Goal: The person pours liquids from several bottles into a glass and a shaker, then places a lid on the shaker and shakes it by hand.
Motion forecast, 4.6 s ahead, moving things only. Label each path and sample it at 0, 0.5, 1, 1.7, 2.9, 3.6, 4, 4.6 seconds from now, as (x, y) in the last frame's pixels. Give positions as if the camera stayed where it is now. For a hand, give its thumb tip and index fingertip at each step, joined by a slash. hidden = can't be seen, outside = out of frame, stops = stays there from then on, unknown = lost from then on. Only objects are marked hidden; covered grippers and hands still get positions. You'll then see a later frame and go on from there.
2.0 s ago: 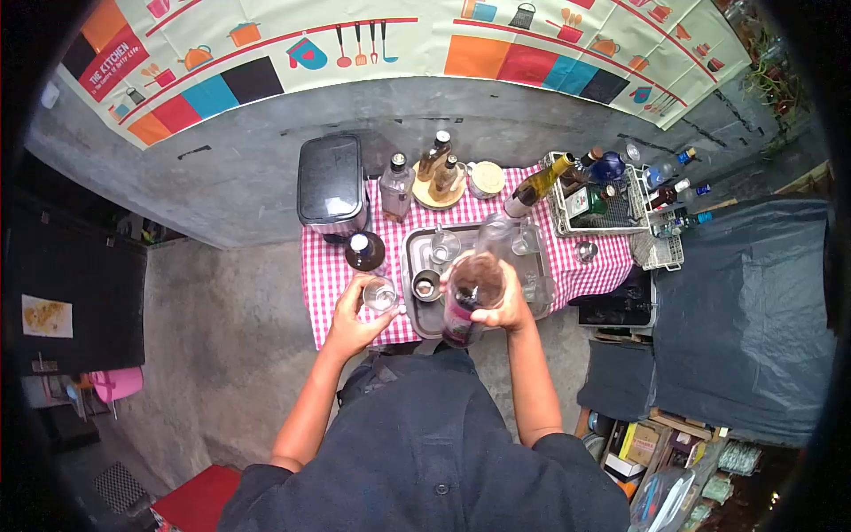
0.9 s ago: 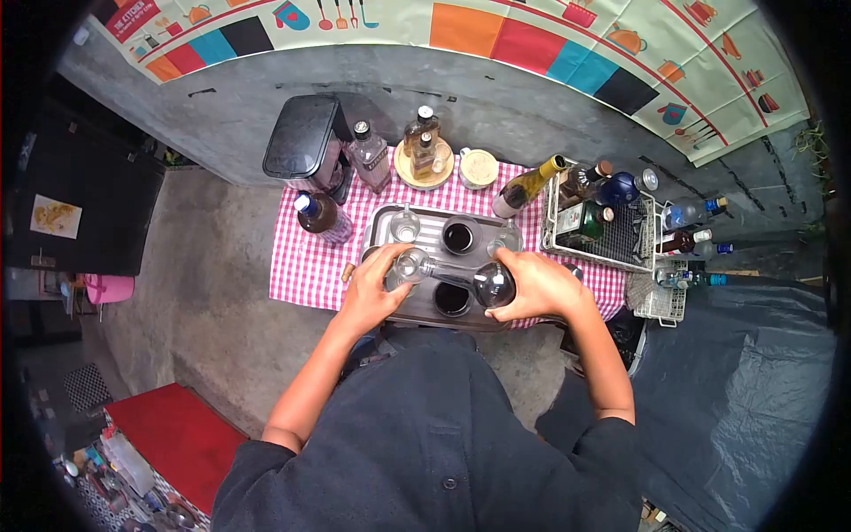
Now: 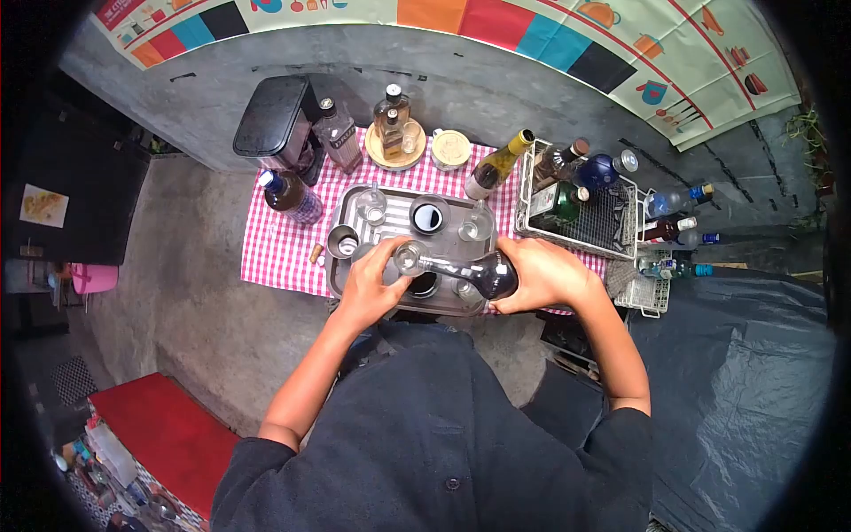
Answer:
clear shot glass: (408, 259) (423, 263) (399, 257) (364, 247) (232, 243) (201, 254) (216, 254) (303, 270)
clear bottle with pink label: (481, 273) (494, 278) (489, 275) (438, 267) (295, 259) (271, 234) stops
right hand: (499, 304)/(511, 259) (511, 308)/(522, 265) (504, 306)/(519, 261) (448, 303)/(472, 253) (280, 289)/(296, 238) (262, 256)/(273, 217) (273, 260)/(283, 227) (304, 289)/(313, 256)

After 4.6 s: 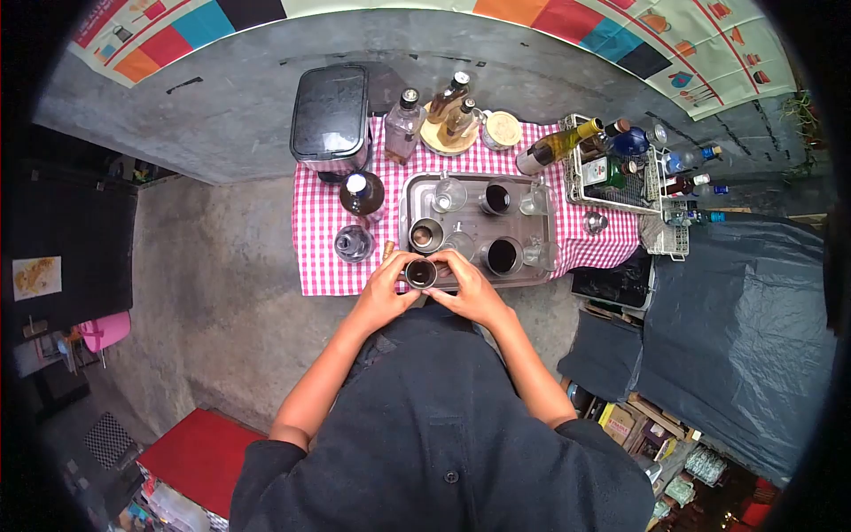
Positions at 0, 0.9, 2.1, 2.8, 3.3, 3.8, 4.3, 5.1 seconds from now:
clear shot glass: (420, 274) (422, 245) (306, 272) (318, 247) (322, 253) (321, 254) (424, 226) (544, 225)
clear bottle with pink label: (354, 243) (354, 243) (354, 243) (357, 243) (363, 242) (416, 230) (551, 208) (601, 234)
left hand: (418, 291)/(421, 261) (434, 258)/(412, 239) (325, 286)/(303, 256) (331, 255)/(319, 234) (333, 264)/(320, 240) (336, 266)/(320, 236) (440, 252)/(426, 208) (539, 246)/(543, 206)
right hand: (428, 294)/(433, 258) (487, 265)/(486, 224) (402, 277)/(400, 227) (356, 273)/(354, 221) (357, 266)/(358, 226) (409, 254)/(414, 210) (534, 248)/(542, 181) (620, 266)/(615, 217)

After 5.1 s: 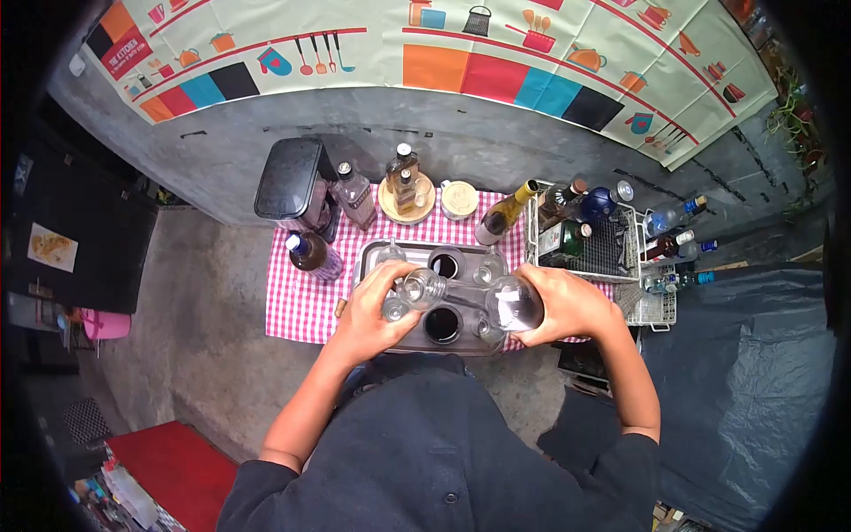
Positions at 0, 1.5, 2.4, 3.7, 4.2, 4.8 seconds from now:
clear shot glass: (419, 289) (351, 281) (355, 284) (366, 287) (356, 289) (297, 284)
clear bottle with pink label: (500, 301) (418, 294) (422, 294) (437, 301) (431, 309) (370, 315)
left hand: (416, 309)/(415, 269) (349, 300)/(345, 259) (360, 304)/(353, 264) (369, 308)/(361, 270) (360, 308)/(352, 271) (306, 308)/(296, 267)
right hand: (520, 336)/(522, 282) (463, 331)/(480, 280) (464, 334)/(476, 276) (472, 341)/(483, 285) (457, 350)/(471, 297) (377, 357)/(389, 298)

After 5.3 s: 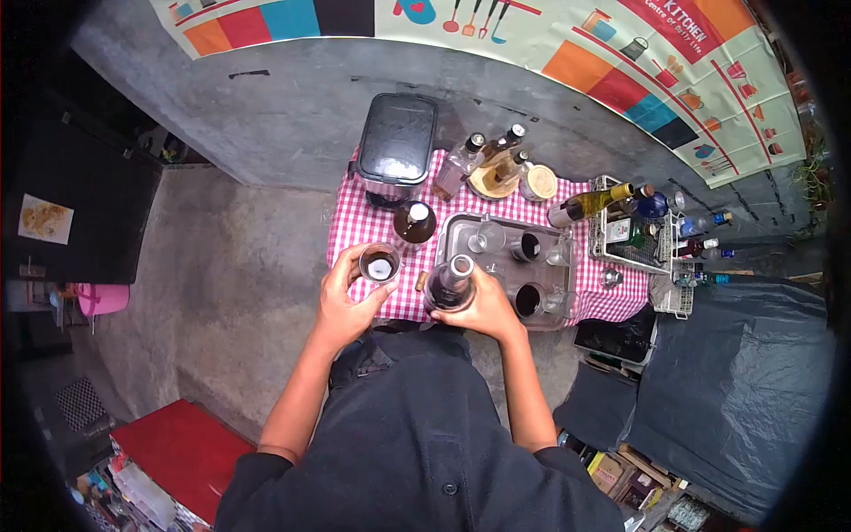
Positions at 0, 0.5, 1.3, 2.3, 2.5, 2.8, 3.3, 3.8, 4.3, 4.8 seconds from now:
clear shot glass: (379, 265) (352, 275) hidden (456, 286) (450, 287) (453, 282) (464, 274) (467, 270) (467, 270) (470, 263)
clear bottle with pink label: (449, 286) (405, 267) (397, 271) stops
left hand: (393, 285)/(376, 247) (367, 294)/(349, 259) unknown
right hand: (436, 316)/(452, 266) (389, 285)/(408, 248) (403, 295)/(413, 256) (492, 312)/(497, 269) (494, 310)/(496, 268) (497, 311)/(497, 268) (497, 312)/(494, 269) (492, 309)/(494, 267) (496, 301)/(516, 264) (558, 279)/(564, 258)

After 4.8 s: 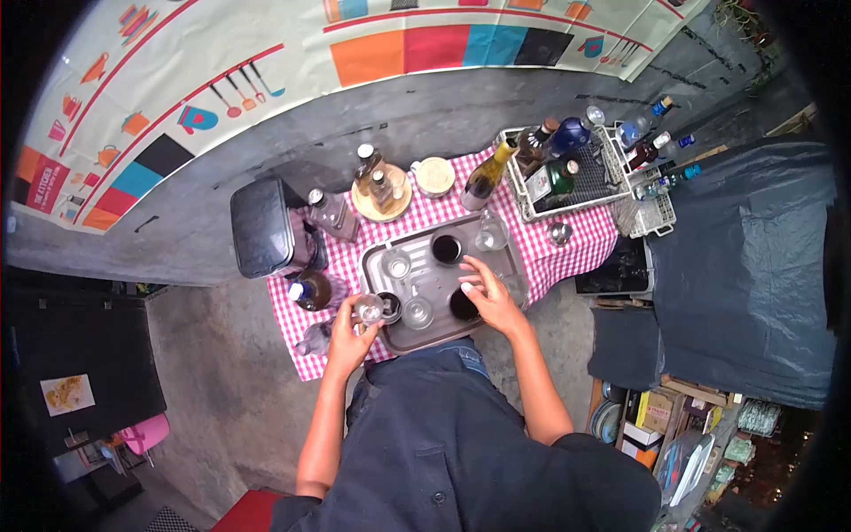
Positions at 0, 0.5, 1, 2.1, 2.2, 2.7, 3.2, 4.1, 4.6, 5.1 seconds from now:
clear shot glass: (368, 310) (404, 290) (422, 275) (403, 263) (395, 269) (385, 332) (382, 374) (381, 380) (384, 371) (385, 374)
wine bottle with yellow neck: (487, 176) (487, 176) (484, 167) (555, 144) (561, 163) (476, 303) (518, 333) (524, 334) (531, 327) (533, 330)
left hand: (380, 323)/(364, 298) (422, 298)/(400, 277) (439, 282)/(415, 265) (422, 275)/(397, 251) (415, 285)/(390, 256) (398, 349)/(376, 316) (389, 394)/(374, 359) (390, 395)/(372, 366) (396, 389)/(377, 356) (397, 390)/(379, 359)
right hand: (463, 287)/(467, 258) (508, 186)/(521, 148) (478, 162)/(469, 134) (663, 140)/(575, 121) (642, 151)/(564, 145) (431, 343)/(443, 307) (405, 401)/(425, 353) (398, 407)/(415, 362) (402, 395)/(421, 352) (402, 398)/(426, 355)

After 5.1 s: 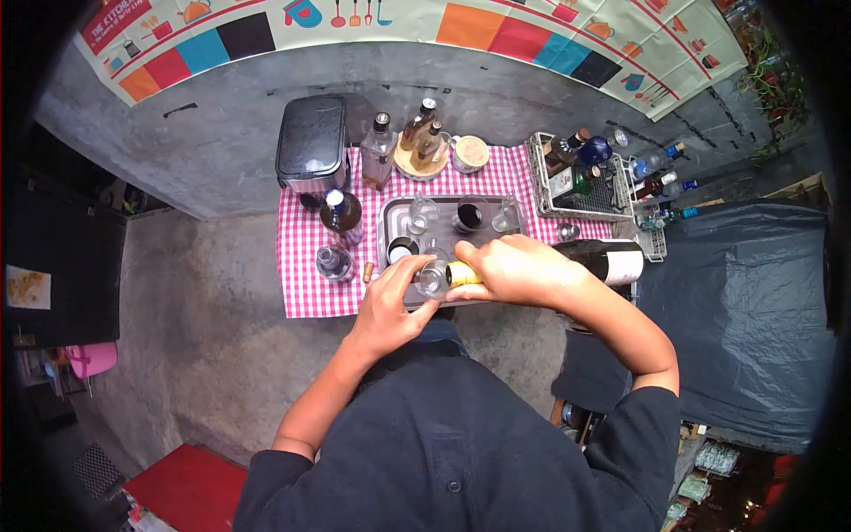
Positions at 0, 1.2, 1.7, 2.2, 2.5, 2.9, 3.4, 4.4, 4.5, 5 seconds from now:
clear shot glass: (431, 278) (441, 279) (448, 264) (461, 240) (460, 233) (458, 227) (442, 235) (396, 268) (396, 267) (396, 261)
wine bottle with yellow neck: (572, 263) (570, 273) (579, 264) (569, 158) (528, 152) (515, 162) stops
left hand: (435, 301)/(431, 257) (443, 302)/(437, 259) (456, 287)/(445, 246) (471, 257)/(455, 226) (475, 245)/(454, 218) (472, 236)/(449, 215) (454, 247)/(436, 223) (405, 280)/(390, 261) (404, 279)/(389, 260) (407, 272)/(388, 256)
right hand: (451, 299)/(477, 263) (456, 305)/(480, 264) (586, 236)/(569, 228) (633, 131)/(602, 128) (540, 116)/(546, 127) (526, 132)/(531, 138) (540, 172)/(554, 147) (510, 283)/(523, 247) stops

